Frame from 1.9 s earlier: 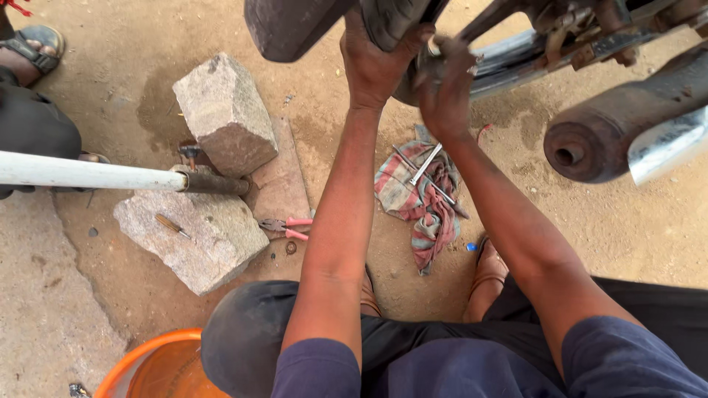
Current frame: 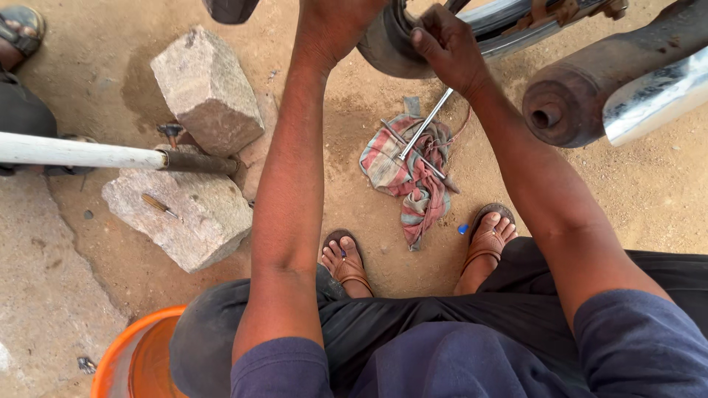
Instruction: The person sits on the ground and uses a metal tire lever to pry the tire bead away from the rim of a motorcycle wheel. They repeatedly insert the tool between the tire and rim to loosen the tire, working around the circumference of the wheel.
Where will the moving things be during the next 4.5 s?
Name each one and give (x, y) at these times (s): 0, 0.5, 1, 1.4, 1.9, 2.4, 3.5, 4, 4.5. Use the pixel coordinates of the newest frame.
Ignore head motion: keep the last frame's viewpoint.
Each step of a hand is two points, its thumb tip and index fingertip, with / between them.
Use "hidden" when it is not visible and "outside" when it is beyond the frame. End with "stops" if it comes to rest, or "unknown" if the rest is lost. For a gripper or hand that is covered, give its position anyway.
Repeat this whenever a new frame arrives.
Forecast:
steel tire lever: (426, 124) (426, 124) (451, 111) (465, 102) (456, 53) (456, 24) (391, 80) (449, 45) (461, 24)
motorcycle rear wheel with black tire: (454, 28) (450, 25) (446, 22) (450, 14) outside outside outside outside (445, 7)
right hand: (409, 40)/(421, 37) (419, 77)/(440, 58) (434, 132)/(447, 123) (475, 108)/(484, 101) (480, 75)/(485, 70) (471, 38)/(472, 30) (374, 96)/(364, 109) (466, 75)/(466, 69) (476, 45)/(468, 28)

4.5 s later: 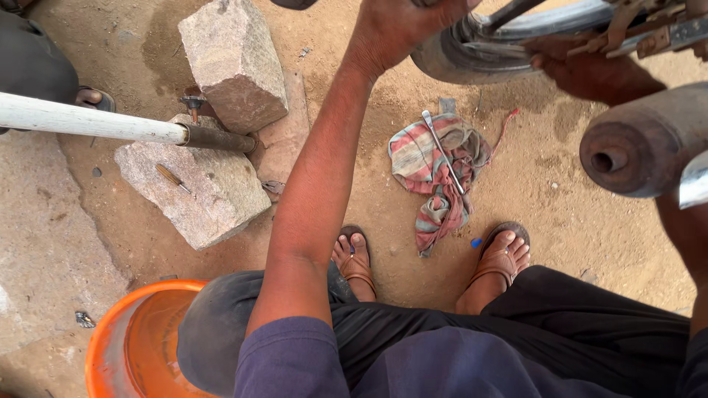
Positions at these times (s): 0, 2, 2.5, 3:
steel tire lever: (511, 48) (370, 131) stops
motorcycle rear wheel with black tire: (498, 31) (520, 20) (500, 16) (510, 11)
right hand: (521, 62)/(516, 40) outside outside (511, 23)/(526, 1)

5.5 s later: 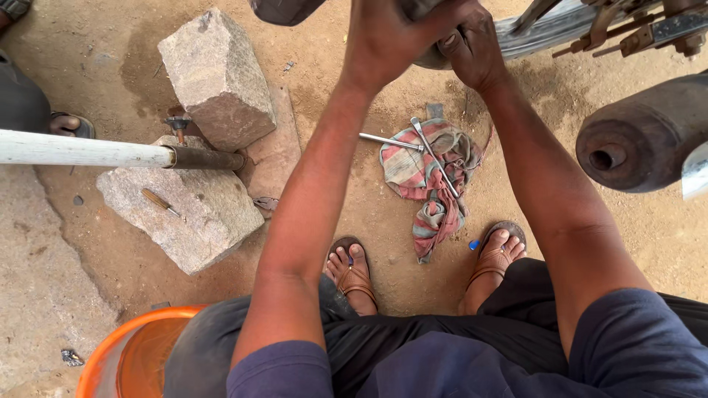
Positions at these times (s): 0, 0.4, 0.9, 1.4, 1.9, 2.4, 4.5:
steel tire lever: (379, 139) (379, 139) (379, 139) (379, 139) (379, 139) (379, 139) (449, 167)
motorcycle rear wheel with black tire: (503, 28) (489, 23) (493, 20) (479, 12) outside (480, 8) (504, 73)
left hand: (470, 17)/outside (453, 34)/outside (440, 38)/outside (446, 31)/outside (445, 35)/outside (441, 37)/outside (475, 44)/(441, 13)
right hand: (451, 42)/(440, 26) (457, 34)/(434, 9) (452, 62)/(460, 28) (462, 69)/(479, 36) (486, 37)/(500, 31) (481, 35)/(496, 41) (469, 143)/(473, 144)

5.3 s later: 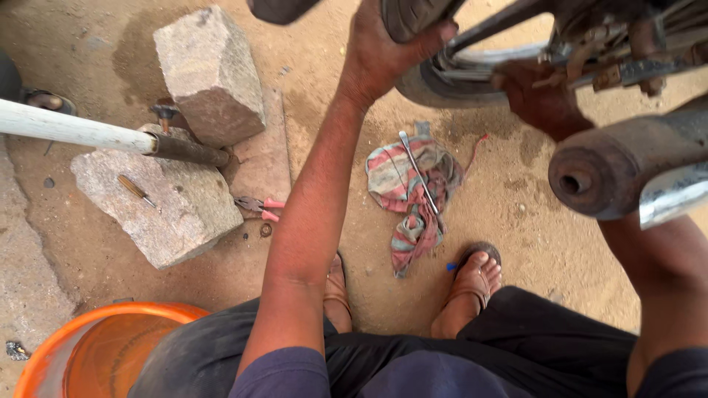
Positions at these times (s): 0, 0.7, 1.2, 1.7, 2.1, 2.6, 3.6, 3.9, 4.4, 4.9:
steel tire lever: (478, 75) (474, 81) (446, 97) (413, 116) (417, 125) (478, 75) (477, 77) (460, 102) (416, 121) (406, 122)
motorcycle rear wheel with black tire: (481, 50) (494, 8) (491, 4) (488, 9) (479, 36) (473, 45) (477, 43) (470, 42) (469, 45) (471, 53)
left hand: (453, 41)/outside (447, 32)/outside (444, 26)/outside (449, 34)/outside (443, 31)/outside (449, 24)/outside (439, 49)/outside (430, 51)/outside (429, 48)/(408, 1) (434, 54)/outside
right hand: (495, 81)/(501, 78) (494, 115)/(489, 91) (457, 134)/(456, 118) (382, 122)/(379, 134) (400, 145)/(406, 145) (495, 92)/(496, 74) (499, 106)/(499, 79) (468, 119)/(468, 103) (405, 132)/(400, 128) (394, 129)/(401, 119)

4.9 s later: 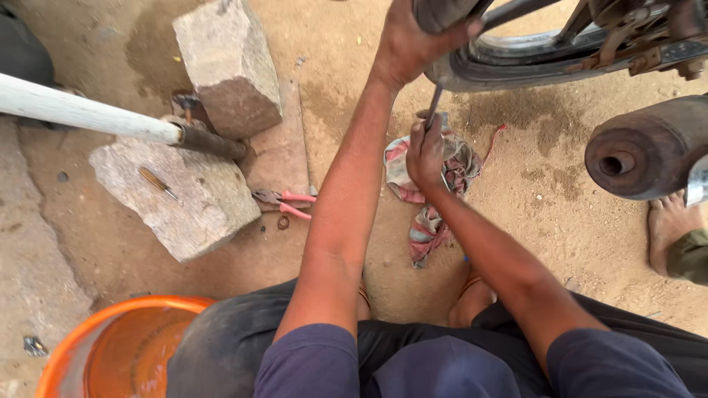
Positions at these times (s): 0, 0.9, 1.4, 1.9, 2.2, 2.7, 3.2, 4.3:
steel tire lever: (430, 115) (365, 104) (365, 104) (365, 104) (399, 142) (521, 82) (497, 49) (515, 71)
motorcycle rear wheel with black tire: (514, 39) (501, 17) (507, 17) (512, 54) (508, 43) (531, 33) hidden (509, 39)
left hand: (477, 40)/outside outside outside (478, 17)/(457, 2) (475, 8)/outside outside unknown
right hand: (420, 122)/(424, 113) (438, 4)/outside (430, 75)/(474, 45) (392, 160)/(402, 150) (395, 150)/(401, 143) (519, 103)/(517, 103) (499, 64)/(497, 57) (529, 98)/(526, 73)

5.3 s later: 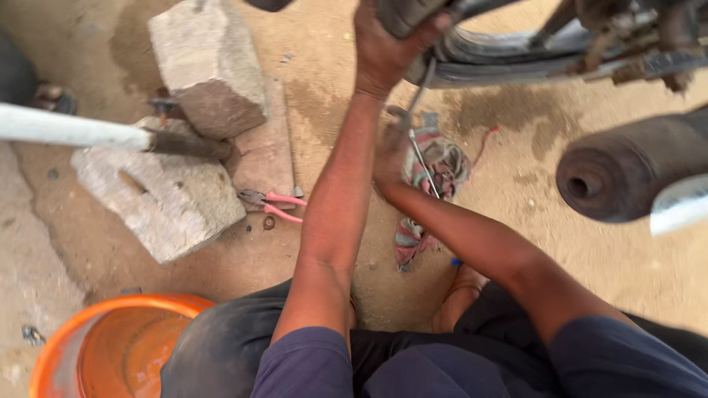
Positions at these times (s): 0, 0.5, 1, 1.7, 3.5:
steel tire lever: (416, 101) (453, 113) (501, 53) (500, 67) (488, 73)
motorcycle rear wheel with black tire: (492, 39) (509, 58) (507, 50) (505, 40) (496, 36)
left hand: (447, 26)/outside (480, 12)/(444, 20) unknown
right hand: (393, 119)/(394, 110) (445, 118)/(449, 114) (512, 69)/(511, 51) (508, 82)/(506, 62) (502, 97)/(503, 71)

